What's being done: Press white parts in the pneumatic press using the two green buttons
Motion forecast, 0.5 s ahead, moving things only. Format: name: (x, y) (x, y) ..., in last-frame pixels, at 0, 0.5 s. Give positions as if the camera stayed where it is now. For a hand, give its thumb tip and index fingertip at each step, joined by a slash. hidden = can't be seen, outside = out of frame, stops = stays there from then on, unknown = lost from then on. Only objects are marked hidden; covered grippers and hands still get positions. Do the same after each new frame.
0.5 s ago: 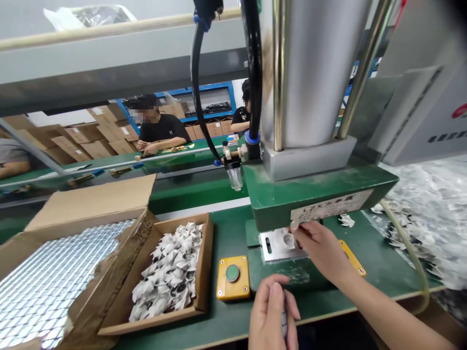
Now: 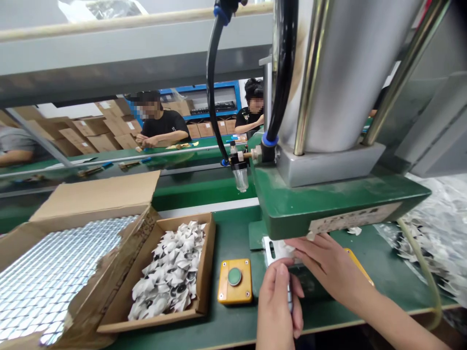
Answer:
strip of small silver pieces: (290, 297) (274, 309)
left hand: (282, 262)/(294, 264) (265, 270)/(276, 271)

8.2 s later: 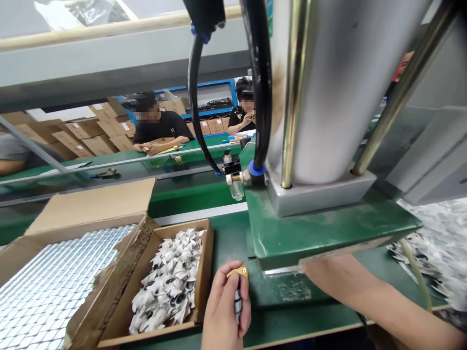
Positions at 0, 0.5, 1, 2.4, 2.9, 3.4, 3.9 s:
right hand: (303, 252)/(293, 262) (350, 279)/(342, 268) (342, 274)/(338, 265) (228, 291)/(221, 290) (440, 243)/(423, 235) (384, 206)/(389, 195) (363, 213)/(352, 208)

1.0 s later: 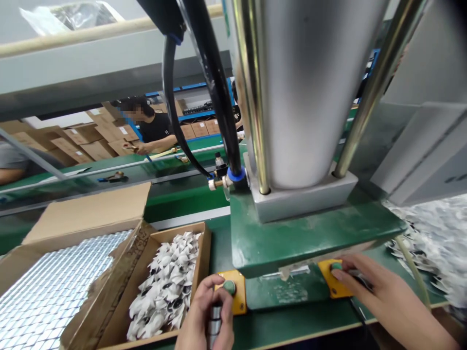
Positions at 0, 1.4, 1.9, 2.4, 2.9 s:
right hand: (339, 275)/(335, 266) (220, 298)/(214, 296) (438, 240)/(421, 232) (382, 203)/(387, 192) (360, 211)/(349, 206)

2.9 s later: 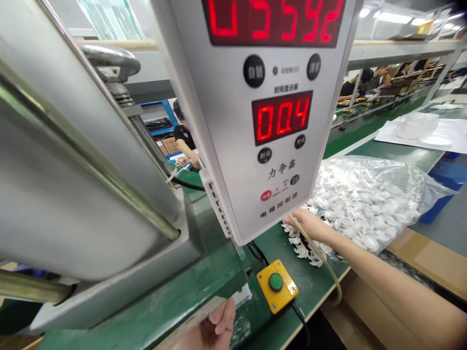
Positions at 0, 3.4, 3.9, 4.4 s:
right hand: (287, 218)/(280, 215) (278, 304)/(272, 288) (192, 309)/(202, 326) (287, 256)/(282, 250)

